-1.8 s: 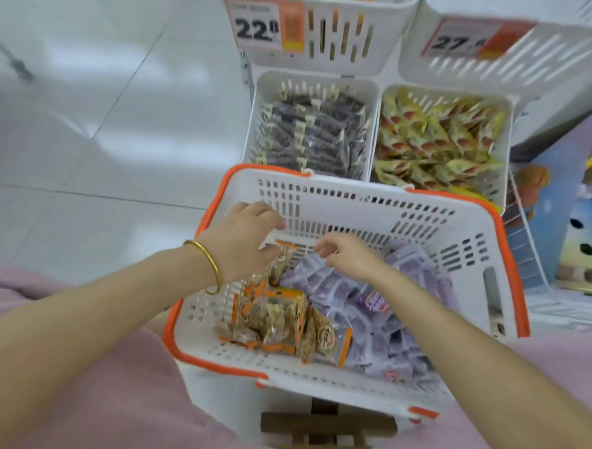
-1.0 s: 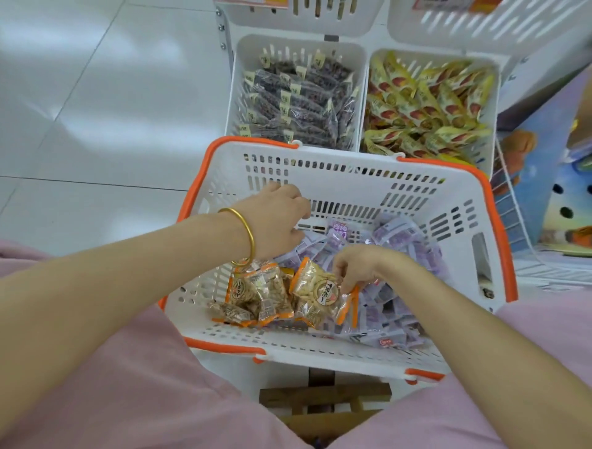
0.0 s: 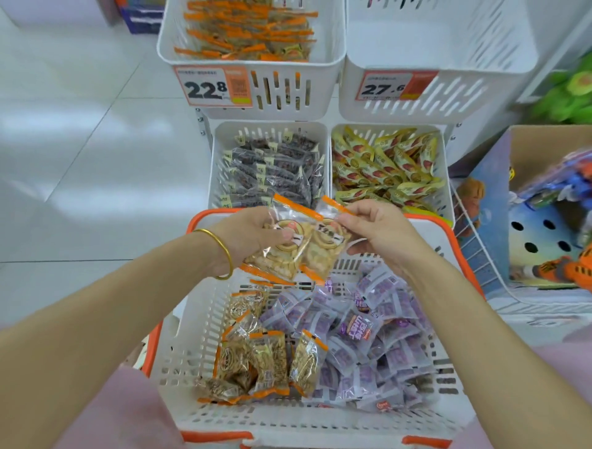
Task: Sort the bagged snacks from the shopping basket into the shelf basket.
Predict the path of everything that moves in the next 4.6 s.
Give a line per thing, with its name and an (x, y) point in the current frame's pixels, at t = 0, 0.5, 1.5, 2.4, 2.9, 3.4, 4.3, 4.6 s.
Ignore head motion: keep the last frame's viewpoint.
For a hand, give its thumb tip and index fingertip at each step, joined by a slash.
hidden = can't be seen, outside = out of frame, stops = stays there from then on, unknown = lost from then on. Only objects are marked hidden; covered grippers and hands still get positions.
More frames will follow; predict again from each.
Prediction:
orange-edged clear snack packet: (326, 241) (313, 232) outside outside stops
orange-edged clear snack packet: hidden hidden hidden hidden (230, 310) (236, 310) (298, 220) (293, 219)
orange-edged clear snack packet: (268, 364) (268, 364) (268, 364) (268, 364) (265, 368) (258, 302) (341, 232) (328, 207)
left hand: (299, 229)/(285, 234) (333, 226)/(311, 214) (278, 31)/(264, 2) (263, 255)/(262, 223) (229, 311)/(236, 279) (238, 290)/(222, 271) (305, 215)/(303, 209) (295, 213)/(300, 206)
right hand: (338, 218)/(335, 225) (327, 205)/(341, 205) outside (302, 234)/(290, 228) (251, 364)/(270, 326) (266, 320)/(275, 308) (342, 209)/(342, 209) (342, 196)/(333, 193)

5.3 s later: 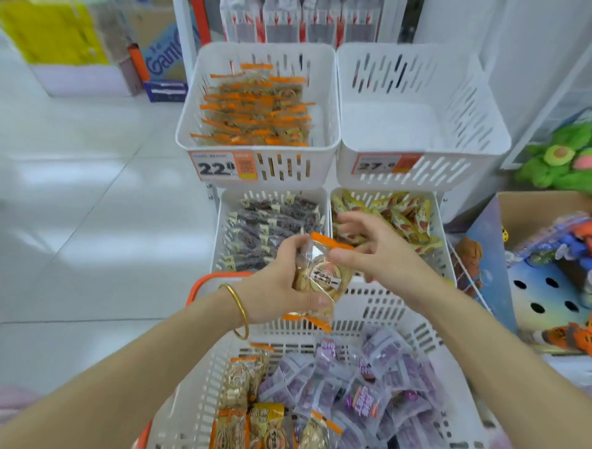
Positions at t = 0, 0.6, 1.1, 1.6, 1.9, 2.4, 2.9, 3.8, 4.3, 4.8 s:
orange-edged clear snack packet: (325, 278) (322, 71) (308, 101) (313, 118) (316, 123) (312, 135) (319, 138) stops
left hand: (329, 296)/(311, 231) (287, 126)/(279, 90) (289, 134)/(288, 117) (301, 132)/(304, 133) (300, 135)/(301, 140) (298, 136)/(293, 131) (295, 136)/(291, 131) (295, 138)/(291, 134) (289, 147)/(283, 145) (262, 377)/(266, 337)
right hand: (325, 254)/(334, 221) (336, 84)/(352, 81) (329, 99)/(337, 87) (324, 117)/(341, 100) (335, 111)/(340, 94) (322, 123)/(326, 115) (317, 119)/(314, 103) (321, 123)/(308, 133) (362, 113)/(332, 112) (319, 384)/(311, 379)

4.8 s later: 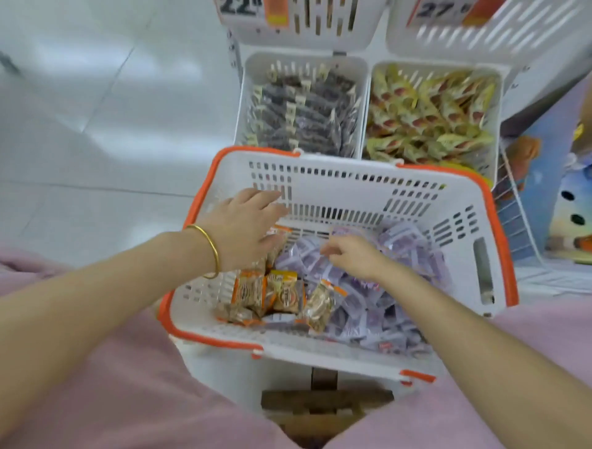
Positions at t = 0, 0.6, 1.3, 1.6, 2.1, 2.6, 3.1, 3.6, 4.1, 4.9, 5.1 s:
orange-edged clear snack packet: hidden hidden (297, 237) (325, 207) (340, 174) (346, 183) (348, 55) hidden hidden hidden hidden
orange-edged clear snack packet: (322, 305) (292, 293) (321, 260) (373, 203) (365, 199) (374, 184) (376, 39) outside outside outside outside
left hand: (281, 234)/(287, 204) (277, 239)/(284, 212) (296, 247)/(308, 219) (321, 211)/(310, 211) (329, 184)/(335, 165) (372, 206)/(363, 177) (356, 77)/(359, 53) outside outside outside outside
right hand: (331, 257)/(324, 254) (298, 280)/(300, 280) (323, 239)/(324, 234) (386, 186)/(384, 173) (366, 179)/(370, 183) (387, 138)/(382, 152) (367, 47)/(376, 27) outside outside outside outside

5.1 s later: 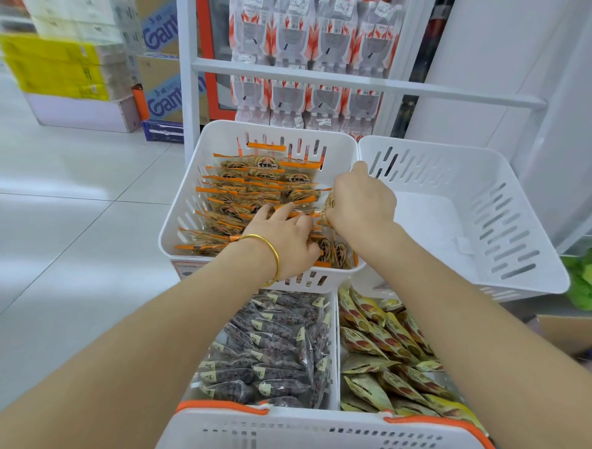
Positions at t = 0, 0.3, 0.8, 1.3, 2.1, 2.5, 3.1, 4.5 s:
orange-edged clear snack packet: (327, 209) (324, 220) (331, 225) (331, 225) hidden hidden hidden hidden
orange-edged clear snack packets: outside outside outside outside outside outside outside (387, 441)
left hand: (316, 236)/(304, 219) (315, 237)/(308, 213) (314, 231)/(313, 207) (314, 230)/(312, 205) outside outside outside (356, 423)/(347, 351)
right hand: (345, 204)/(345, 190) (318, 207)/(333, 204) (329, 213)/(331, 196) (349, 201)/(334, 202) outside outside outside (371, 424)/(351, 329)

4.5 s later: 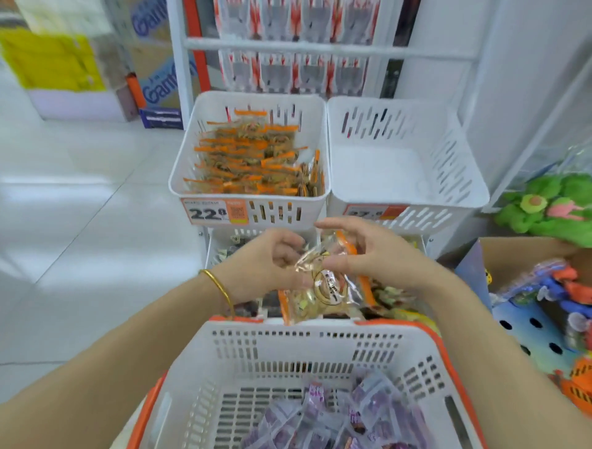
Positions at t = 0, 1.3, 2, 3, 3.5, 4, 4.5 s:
orange-edged clear snack packets: (327, 280) (304, 153) (309, 156) stops
orange-edged clear snack packets: outside outside outside outside outside (240, 447) (281, 355)
left hand: (313, 283)/(309, 245) (292, 159)/(285, 152) (294, 160)/(285, 149) (205, 442)/(218, 393) outside/(197, 421) (197, 445)/(201, 408) (273, 372)/(273, 350)
right hand: (314, 267)/(307, 223) (301, 136)/(304, 135) (315, 137)/(307, 133) (274, 408)/(263, 405) outside outside/(258, 446) (306, 349)/(301, 354)

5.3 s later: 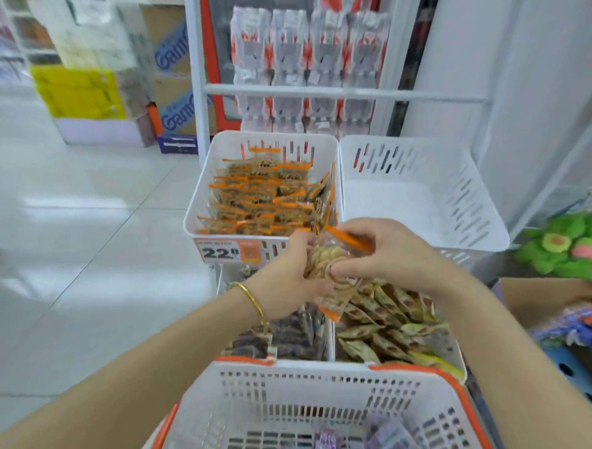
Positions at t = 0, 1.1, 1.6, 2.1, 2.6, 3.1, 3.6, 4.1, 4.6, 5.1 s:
orange-edged clear snack packets: (333, 268) (310, 158) (311, 162) hidden hidden hidden hidden hidden hidden hidden
orange-edged clear snack packet: outside outside outside outside outside outside outside outside (296, 437) (283, 399)
orange-edged clear snack packet: hidden hidden hidden hidden hidden hidden hidden outside outside (344, 433)
left hand: (334, 279)/(324, 241) (283, 163)/(290, 159) (283, 161)/(289, 146) outside/(242, 433) outside outside outside outside/(248, 448) (293, 436)/(280, 413) (275, 396)/(264, 384)
right hand: (328, 272)/(322, 242) (320, 154)/(315, 156) (334, 147)/(329, 135) (264, 422)/(260, 419) outside outside outside outside (333, 423)/(303, 422) (346, 415)/(344, 423)

